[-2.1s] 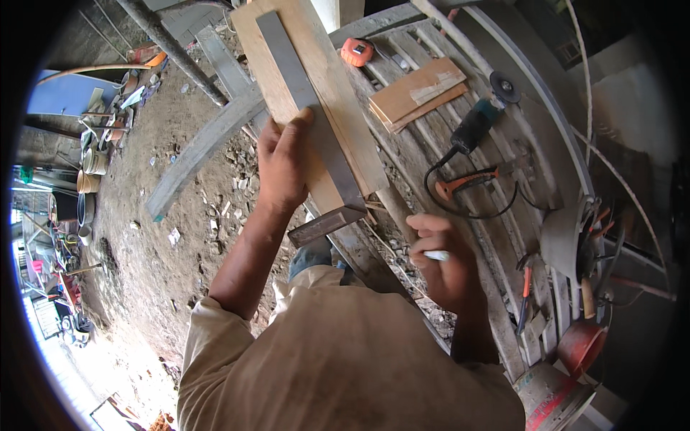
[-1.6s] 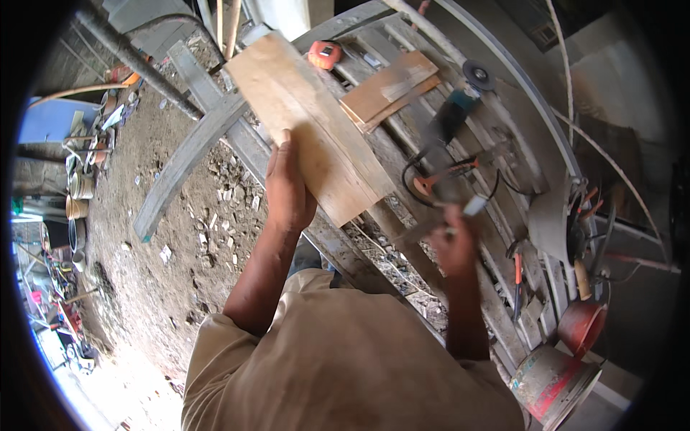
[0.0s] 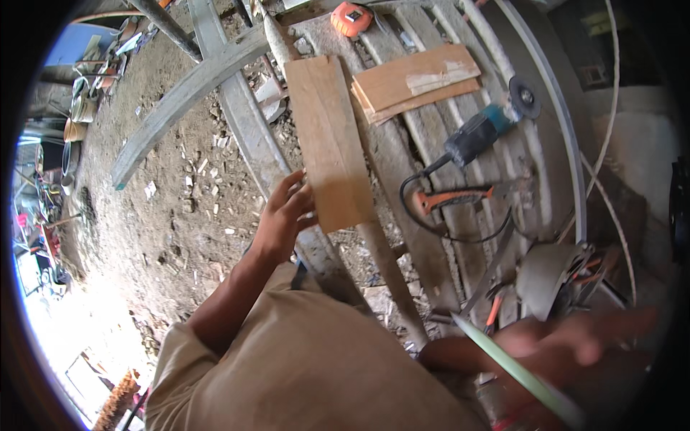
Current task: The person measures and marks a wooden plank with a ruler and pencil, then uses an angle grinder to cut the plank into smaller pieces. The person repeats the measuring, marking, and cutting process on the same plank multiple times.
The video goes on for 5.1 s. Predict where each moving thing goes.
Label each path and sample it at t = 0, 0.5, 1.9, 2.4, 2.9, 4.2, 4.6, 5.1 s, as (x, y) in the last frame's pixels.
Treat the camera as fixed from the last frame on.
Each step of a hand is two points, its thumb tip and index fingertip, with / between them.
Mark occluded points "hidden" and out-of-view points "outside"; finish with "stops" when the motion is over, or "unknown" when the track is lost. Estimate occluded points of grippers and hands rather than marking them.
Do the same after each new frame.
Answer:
pale green pencil: (515, 369) (362, 216) (506, 411) hidden hidden hidden hidden hidden
teal angle grinder: (485, 129) (485, 129) (485, 129) (485, 129) (485, 129) (487, 229) (480, 226) (471, 216)
left hand: (302, 182)/(306, 173) (315, 204)/(341, 209) (262, 152)/(265, 115) (209, 152)/(215, 130) (246, 153)/(246, 135) (447, 295)/(439, 237) (433, 289)/(431, 237) (427, 260)/(414, 210)
right hand: (606, 271)/(624, 262) (343, 220)/(335, 213) (442, 399)/(429, 392) unknown

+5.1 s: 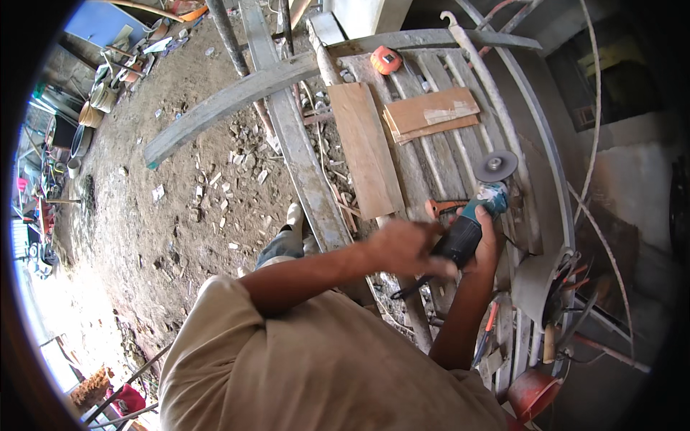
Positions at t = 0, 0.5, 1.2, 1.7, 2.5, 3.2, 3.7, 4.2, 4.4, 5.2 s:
light wooden plank: (365, 150) (374, 163) stops
teal angle grinder: (474, 221) (446, 179) (396, 120) (395, 123) (395, 123) (394, 123) (398, 126) (402, 137) (403, 139) (411, 159)
left hand: (440, 253)/(428, 217) (360, 160)/(357, 173) (362, 157)/(359, 169) (363, 155)/(359, 167) (363, 154)/(360, 167) (362, 153)/(360, 165) stops
right hand: (486, 209)/(468, 207) (443, 181)/(436, 176) (386, 116)/(389, 119) (385, 120)/(388, 125) (385, 118)/(389, 126) (381, 118)/(386, 123) (383, 120)/(389, 127) (388, 133)/(394, 135) (389, 134)/(395, 138) (400, 157)/(403, 159)

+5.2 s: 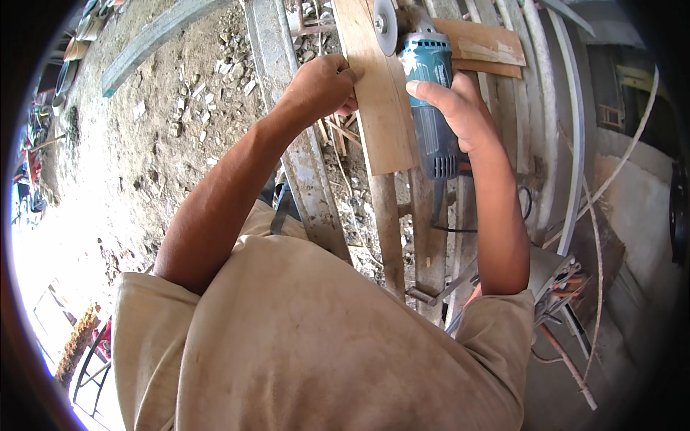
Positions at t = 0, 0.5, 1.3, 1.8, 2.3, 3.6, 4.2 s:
teal angle grinder: (430, 95) (433, 111) (442, 153) (448, 184) (451, 214) (448, 147) (426, 53)
right hand: (414, 88)/(416, 92) (416, 104)/(418, 104) (430, 153)/(430, 146) (436, 186)/(435, 172) (438, 220)/(438, 200) (434, 150)/(437, 146) (411, 47)/(416, 55)

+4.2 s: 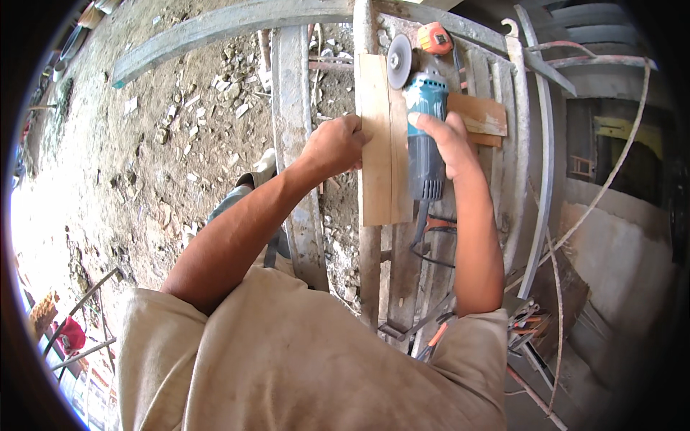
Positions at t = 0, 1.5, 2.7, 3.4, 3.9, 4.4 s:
teal angle grinder: (426, 124) (426, 270) (427, 263) (428, 252) (428, 245) (428, 236)
right hand: (415, 118)/(416, 123) (417, 276)/(417, 262) (419, 267)/(419, 255) (420, 256)/(420, 243) (419, 250)/(420, 233) (419, 239)/(420, 231)

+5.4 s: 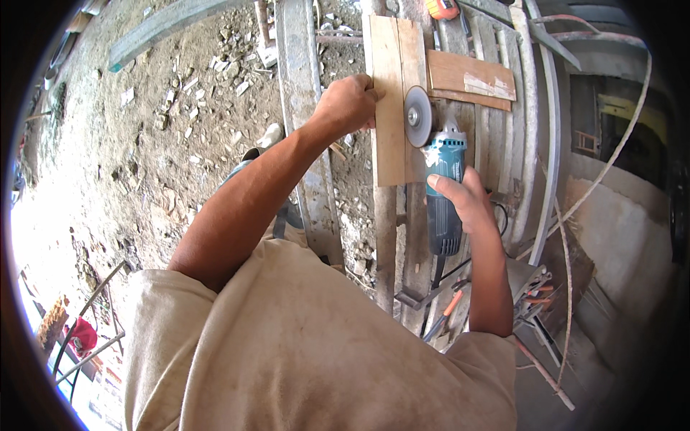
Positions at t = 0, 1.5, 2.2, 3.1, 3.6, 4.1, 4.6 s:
teal angle grinder: (444, 178) (444, 159) (444, 138) (442, 121) (442, 113) (440, 103) (438, 100)
right hand: (435, 180)/(434, 178) (433, 157)/(433, 154) (433, 137)/(432, 138) (431, 117)/(431, 117) (432, 108)/(432, 109) (431, 97)/(432, 100) (428, 95)/(430, 98)

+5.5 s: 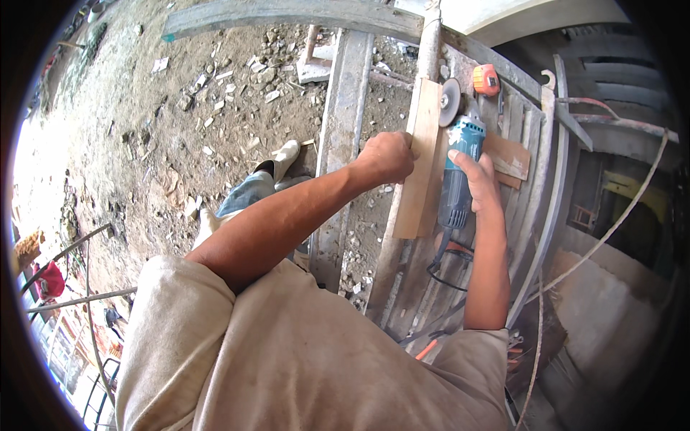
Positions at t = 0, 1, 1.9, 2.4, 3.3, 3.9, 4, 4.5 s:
light wooden plank: (424, 159) (381, 163) (381, 163) (381, 163) (381, 163) (334, 141) (340, 141) (355, 153)
teal angle grinder: (461, 159) (504, 311) (509, 226) (499, 214) hidden hidden hidden hidden
stack of thin wooden boards: (501, 158) (501, 158) (501, 158) (501, 158) (496, 172) (267, 115) (276, 113) (283, 116)
narrow wooden offcut strip: hidden (416, 156) (362, 150) stops
left hand: (416, 153)/(406, 159) (433, 164)/(418, 172) (466, 254)/(476, 214) (456, 160)/(464, 150) (238, 98)/(255, 89) (268, 108)/(277, 108) (274, 107)/(282, 106) (283, 110)/(291, 110)
right hand: (454, 153)/(455, 156) (530, 321)/(522, 286) (503, 211)/(492, 217) (499, 201)/(492, 230) (511, 169)/(510, 179) (312, 140)/(324, 148) (318, 141)/(330, 149) (351, 149)/(360, 150)

